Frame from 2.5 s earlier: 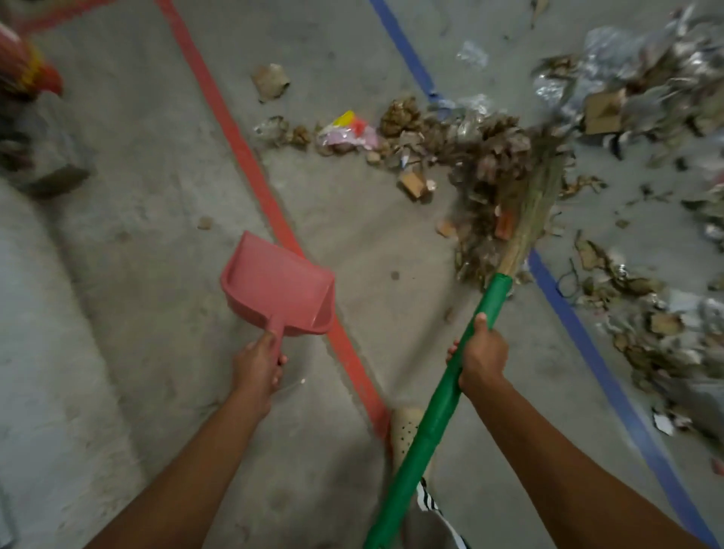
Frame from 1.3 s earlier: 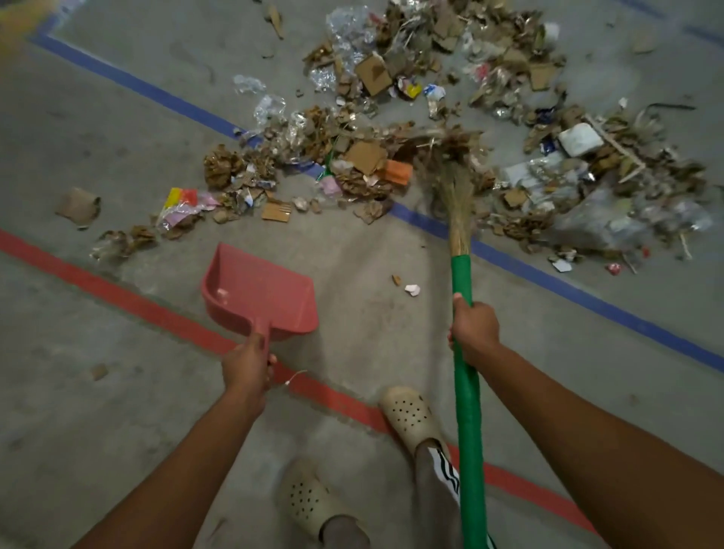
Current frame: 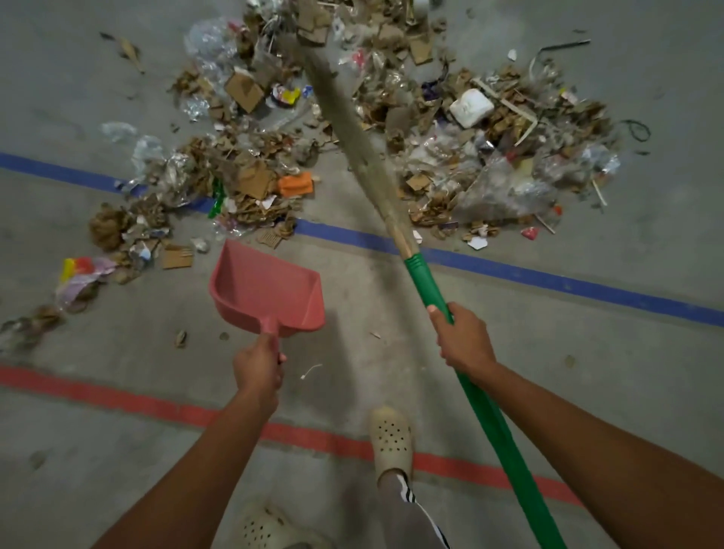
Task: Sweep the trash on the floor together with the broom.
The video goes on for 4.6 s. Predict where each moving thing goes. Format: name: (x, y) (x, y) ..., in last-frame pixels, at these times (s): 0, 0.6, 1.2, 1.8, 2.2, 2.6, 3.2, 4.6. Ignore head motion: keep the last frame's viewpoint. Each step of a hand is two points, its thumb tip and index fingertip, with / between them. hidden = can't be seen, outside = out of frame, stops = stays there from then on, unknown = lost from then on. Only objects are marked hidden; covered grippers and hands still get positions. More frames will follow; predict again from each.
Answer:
grass broom with green handle: (423, 277) (285, 414) (141, 464) (53, 500) (115, 349) (104, 331) (161, 281) (44, 272)
red plastic dustpan: (268, 291) (149, 462) (20, 543) outside outside outside outside outside
pile of cardboard and plastic scraps: (368, 141) (307, 181) (307, 181) (307, 181) (145, 163) (165, 113) (170, 127) (25, 82)
left hand: (273, 320)/(278, 346) (159, 484)/(172, 510) outside outside outside outside outside outside
right hand: (429, 305)/(436, 321) (299, 428)/(320, 441) (161, 505)/(176, 515) (64, 510)/(89, 508) (115, 369)/(133, 380) (105, 352)/(136, 352) (158, 292)/(160, 312) (41, 286)/(38, 308)

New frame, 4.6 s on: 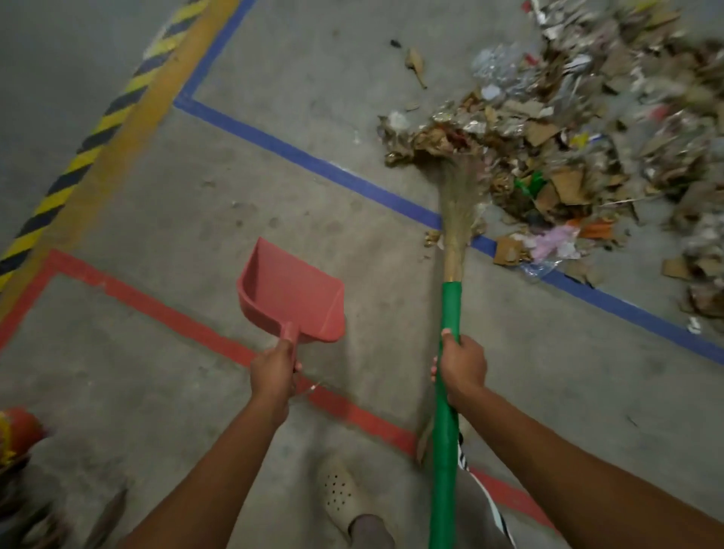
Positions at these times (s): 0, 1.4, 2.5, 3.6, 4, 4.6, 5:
grass broom with green handle: (450, 315) (648, 228) (495, 176) (441, 102) (464, 118) (593, 183) (600, 280)
red plastic dustpan: (292, 294) (482, 152) (369, 102) (398, 73) (385, 54) (454, 104) (460, 225)
pile of cardboard and plastic scraps: (583, 141) outside (643, 60) (686, 30) (623, 33) outside outside
left hand: (290, 330)/(295, 357) (461, 176)/(455, 200) (359, 114)/(350, 143) (391, 92)/(384, 111) (376, 66)/(359, 95) (441, 122)/(427, 148) (453, 247)/(450, 270)
right hand: (447, 329)/(438, 350) (636, 239)/(613, 258) (490, 179)/(477, 197) (440, 117)/(442, 130) (457, 120)/(448, 128) (584, 202)/(577, 209) (609, 309)/(601, 317)

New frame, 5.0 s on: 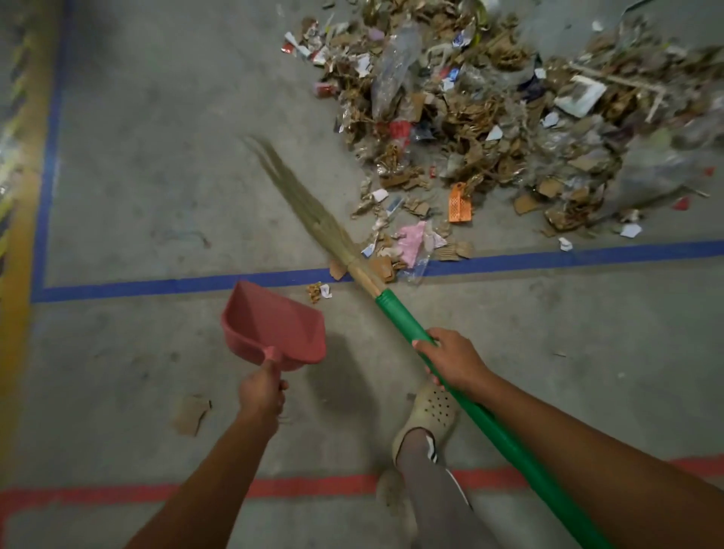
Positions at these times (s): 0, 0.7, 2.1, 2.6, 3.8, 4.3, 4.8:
grass broom with green handle: (402, 317) (545, 317) (280, 492) (402, 417) (660, 244) (677, 284) (607, 210)
red plastic dustpan: (274, 327) (348, 360) outside (246, 446) (483, 203) (522, 142) (515, 141)
pile of cardboard and plastic scraps: (492, 119) (540, 152) (289, 290) (289, 290) (559, 78) (563, 59) (578, 47)
left hand: (277, 350)/(283, 373) (353, 384)/(361, 407) outside (254, 470)/(267, 495) (476, 229)/(475, 256) (501, 167)/(500, 181) (496, 161)/(497, 178)
right hand: (417, 341)/(417, 348) (545, 331)/(540, 345) (286, 501)/(294, 524) (408, 438)/(407, 459) (663, 260)/(659, 275) (662, 285)/(643, 305) (602, 210)/(601, 225)

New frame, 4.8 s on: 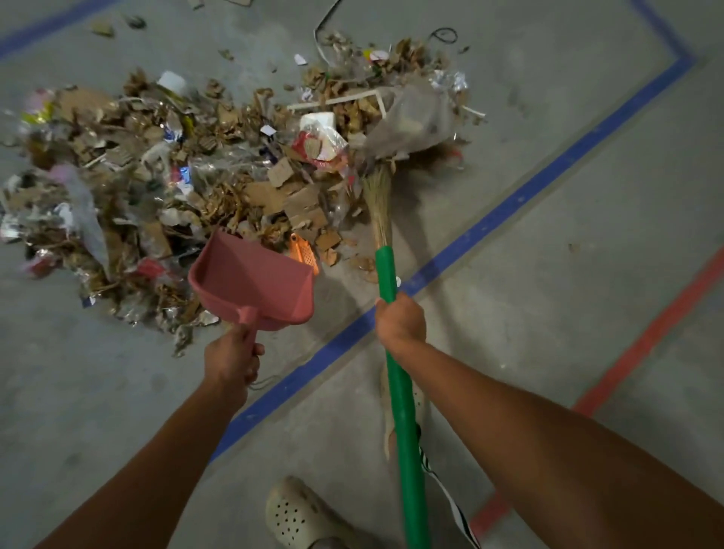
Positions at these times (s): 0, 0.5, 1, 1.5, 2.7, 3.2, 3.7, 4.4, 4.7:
grass broom with green handle: (388, 289) (380, 273) (220, 326) (138, 350) (330, 228) (216, 279) (100, 468) (267, 472) (198, 452)
red plastic dustpan: (252, 283) (183, 257) outside outside (156, 185) (33, 225) outside (47, 394) outside
pile of cardboard and plastic scraps: (238, 175) (165, 156) (110, 201) (162, 200) (239, 115) (114, 133) (103, 175) (190, 208) (145, 194)
left hand: (245, 318)/(258, 333) (182, 292)/(193, 324) (11, 430)/(42, 447) outside/(5, 456) (144, 224)/(149, 260) (17, 272)/(23, 306) outside (28, 423)/(26, 455) outside
right hand: (382, 297)/(393, 302) (374, 304)/(388, 307) (227, 369)/(248, 363) (138, 369)/(161, 370) (319, 255)/(310, 270) (207, 313)/(206, 332) (94, 525)/(112, 529) (261, 504)/(252, 526) (191, 498)/(180, 516)

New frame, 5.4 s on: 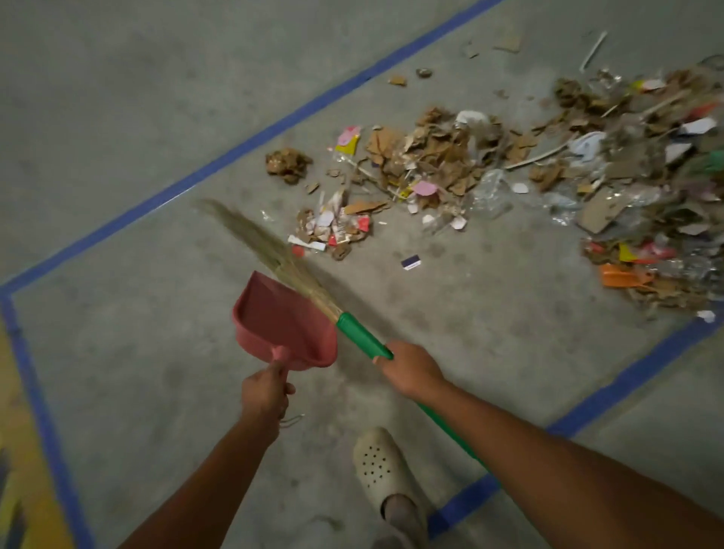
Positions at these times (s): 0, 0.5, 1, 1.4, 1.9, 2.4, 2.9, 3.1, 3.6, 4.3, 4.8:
grass broom with green handle: (359, 335) (467, 300) (468, 278) (506, 227) (302, 217) (364, 240) (560, 279) (629, 278) (639, 244) (425, 336) (579, 283)
red plastic dustpan: (284, 325) (309, 266) (346, 231) (359, 185) (246, 191) (262, 181) (459, 186) (521, 183) (509, 168) (356, 206) (430, 186)
pile of cardboard and plastic scraps: (554, 175) (540, 158) (616, 125) (631, 103) (517, 104) (482, 115) (651, 155) (686, 149) (711, 130) (640, 122) (697, 126)
left hand: (285, 349)/(291, 378) (305, 287)/(309, 318) (335, 258)/(337, 286) (349, 213)/(352, 240) (238, 211)/(236, 237) (246, 203)/(245, 222) (440, 207)/(436, 224) (509, 200)/(493, 222) (491, 189)/(474, 210) (345, 224)/(334, 248) (418, 208)/(408, 231)
right hand: (375, 357)/(381, 360) (465, 312)/(455, 330) (458, 312)/(446, 321) (498, 253)/(481, 271) (305, 235)/(310, 249) (360, 243)/(360, 259) (559, 281)/(550, 298) (627, 279)/(616, 292) (639, 253)/(620, 264) (431, 361)/(427, 378) (576, 305)/(562, 319)

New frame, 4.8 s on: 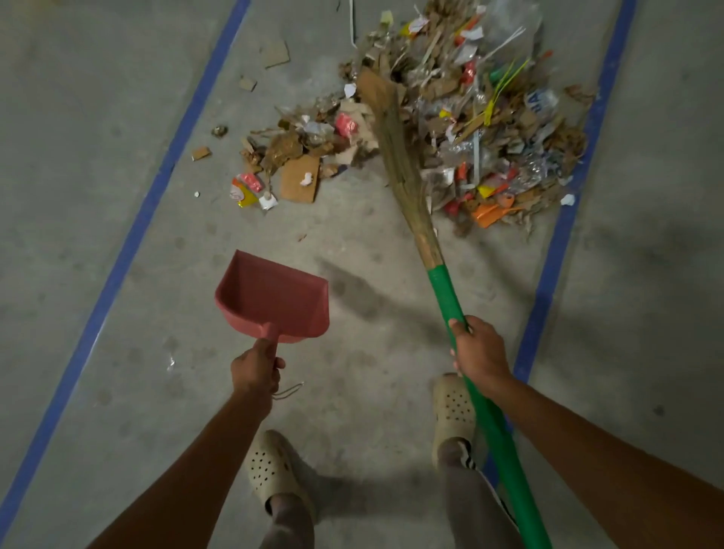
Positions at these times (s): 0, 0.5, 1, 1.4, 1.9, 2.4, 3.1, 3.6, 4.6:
grass broom with green handle: (447, 297) (296, 282) (356, 234) (424, 193) (335, 184) (193, 234) (353, 157) (440, 115) (278, 96)
red plastic dustpan: (273, 299) (223, 271) (197, 223) (254, 173) (225, 171) (110, 229) (198, 149) (283, 84) (212, 68)
pile of cardboard and plastic scraps: (447, 119) (405, 115) (380, 102) (405, 67) (455, 114) (455, 114) (474, 115) (458, 108) (458, 108)
left hand: (275, 327)/(280, 353) (226, 294)/(233, 320) (183, 256)/(191, 272) (235, 206)/(238, 225) (216, 202)/(220, 227) (111, 243)/(120, 265) (196, 171)/(198, 195) (277, 109)/(274, 138) (210, 85)/(215, 116)
right hand: (455, 319)/(452, 336) (311, 295)/(320, 303) (355, 235)/(354, 255) (423, 202)/(410, 217) (340, 214)/(336, 230) (207, 249)/(216, 258) (351, 168)/(343, 180) (433, 136)/(425, 148) (281, 106)/(286, 116)

